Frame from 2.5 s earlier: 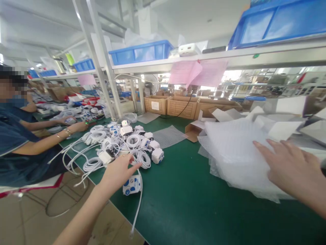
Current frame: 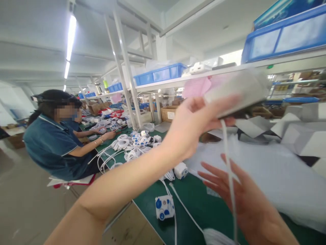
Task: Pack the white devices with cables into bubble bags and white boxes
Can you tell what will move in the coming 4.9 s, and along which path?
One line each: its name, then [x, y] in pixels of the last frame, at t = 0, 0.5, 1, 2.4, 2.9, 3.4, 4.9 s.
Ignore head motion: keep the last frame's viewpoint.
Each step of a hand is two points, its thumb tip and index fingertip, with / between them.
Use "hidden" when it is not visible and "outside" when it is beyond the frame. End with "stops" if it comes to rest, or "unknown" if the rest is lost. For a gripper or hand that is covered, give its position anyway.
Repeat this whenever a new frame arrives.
white device with coiled cable: [237, 94] [302, 164] outside stops
white device with coiled cable: [165, 207] [165, 207] [165, 207] [165, 207] [165, 207] [156, 179] [161, 175]
left hand: [234, 99]/[230, 100] [279, 237]/[259, 219] [166, 163]/[164, 160] [153, 164]/[152, 169] [150, 173]/[156, 168] [146, 153]/[148, 156] [151, 147]/[150, 153]

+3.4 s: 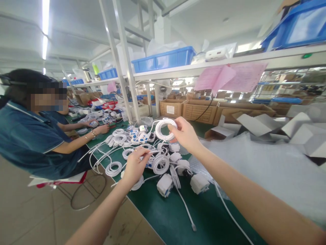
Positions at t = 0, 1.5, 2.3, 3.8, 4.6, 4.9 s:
white device with coiled cable: [165, 185] [167, 177] [167, 177] [177, 202] [178, 198] [191, 183]
left hand: [150, 153]/[152, 156] [153, 144]/[152, 151] [142, 139]/[141, 141] [184, 180]/[181, 184] [154, 157]/[154, 166] [149, 156]/[149, 163]
right hand: [167, 127]/[170, 128] [157, 157]/[161, 154] unknown

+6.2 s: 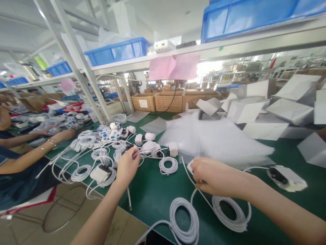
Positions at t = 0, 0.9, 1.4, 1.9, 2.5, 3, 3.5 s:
white device with coiled cable: [173, 149] [173, 149] [173, 149] [173, 149] [167, 149] [166, 142] [177, 106]
white device with coiled cable: hidden [146, 150] [156, 161] [174, 156] [178, 156] stops
left hand: [140, 154]/[140, 154] [91, 128]/[95, 131] [106, 141]/[109, 140] [148, 161]/[147, 159] [153, 153]/[153, 157] [161, 170]/[159, 175] [147, 150]/[156, 153]
right hand: [197, 185]/[205, 190] [138, 137]/[139, 139] [173, 90]/[172, 94] [168, 211]/[169, 212] [172, 150]/[165, 145] [169, 148]/[168, 139] [179, 116]/[177, 98]

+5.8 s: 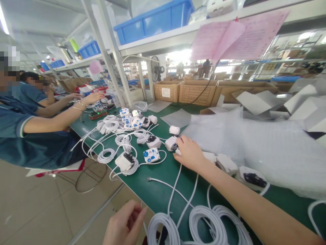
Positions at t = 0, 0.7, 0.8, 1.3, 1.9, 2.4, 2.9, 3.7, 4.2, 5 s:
white device with coiled cable: [179, 152] [198, 143] [202, 141] stops
white device with coiled cable: [171, 144] [179, 135] stops
white device with coiled cable: [151, 155] [159, 157] [163, 156] [167, 150] [186, 147] [191, 147] stops
white device with coiled cable: [125, 161] [125, 161] [125, 161] [127, 161] [119, 153] [127, 161] [131, 167] [148, 182] [141, 177] [142, 177]
left hand: [144, 207]/[141, 213] [158, 161]/[158, 151] [163, 159]/[161, 150] [138, 164]/[133, 152] [122, 156]/[121, 146] [133, 163]/[132, 154] [136, 169]/[136, 159] [151, 188]/[151, 172] [141, 186]/[140, 166] [93, 131]/[90, 130]
right hand: [176, 152]/[175, 143] [179, 139]/[175, 132] [168, 142]/[165, 137] [178, 147]/[176, 148] [191, 151]/[187, 157] [154, 171]/[146, 157] [180, 187]/[174, 182] [147, 154]/[147, 156] [136, 187]/[133, 165] [147, 184]/[135, 168]

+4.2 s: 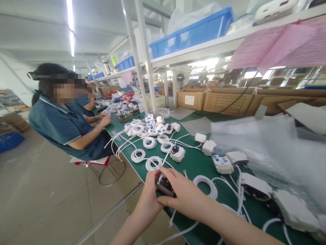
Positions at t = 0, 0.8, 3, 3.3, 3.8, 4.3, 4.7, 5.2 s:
white device with coiled cable: [209, 147] [209, 147] [209, 147] [209, 147] [209, 147] [209, 147] [210, 140] [211, 129]
white device with coiled cable: [165, 184] [166, 184] [264, 118] [218, 154] [201, 163] [209, 167] [216, 171] [216, 171]
white device with coiled cable: [177, 154] [177, 154] [177, 154] [177, 154] [177, 154] [180, 154] [203, 155] [203, 155]
left hand: [165, 194]/[164, 173] [122, 131]/[120, 130] [186, 219]/[172, 243] [185, 186]/[188, 184] [150, 175]/[151, 176] [172, 165]/[172, 171] [180, 179]/[179, 187] [165, 143]/[162, 141]
right hand: [161, 194]/[158, 170] [171, 193]/[159, 173] [263, 116]/[244, 115] [221, 156]/[212, 151] [203, 162]/[199, 157] [179, 163]/[177, 148] [197, 146]/[201, 144] [210, 134]/[208, 122]

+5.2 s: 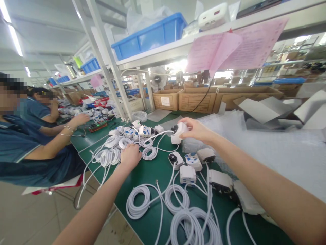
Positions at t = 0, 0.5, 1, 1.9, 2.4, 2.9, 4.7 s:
white device with coiled cable: [179, 133] [189, 145] hidden hidden [187, 147] stops
white device with coiled cable: [175, 139] [175, 139] [174, 139] [152, 119] [159, 89] [162, 107] [174, 146]
left hand: [141, 152]/[138, 150] [144, 174]/[136, 182] [153, 155]/[150, 155] [138, 118]/[141, 121] [139, 134]/[141, 133] [109, 78]/[121, 82] [146, 141]/[139, 120]
right hand: [179, 137]/[177, 125] [196, 149]/[185, 143] [170, 141]/[171, 136] [150, 117]/[150, 112] [161, 87]/[163, 82] [164, 104]/[166, 103] [113, 26]/[114, 71]

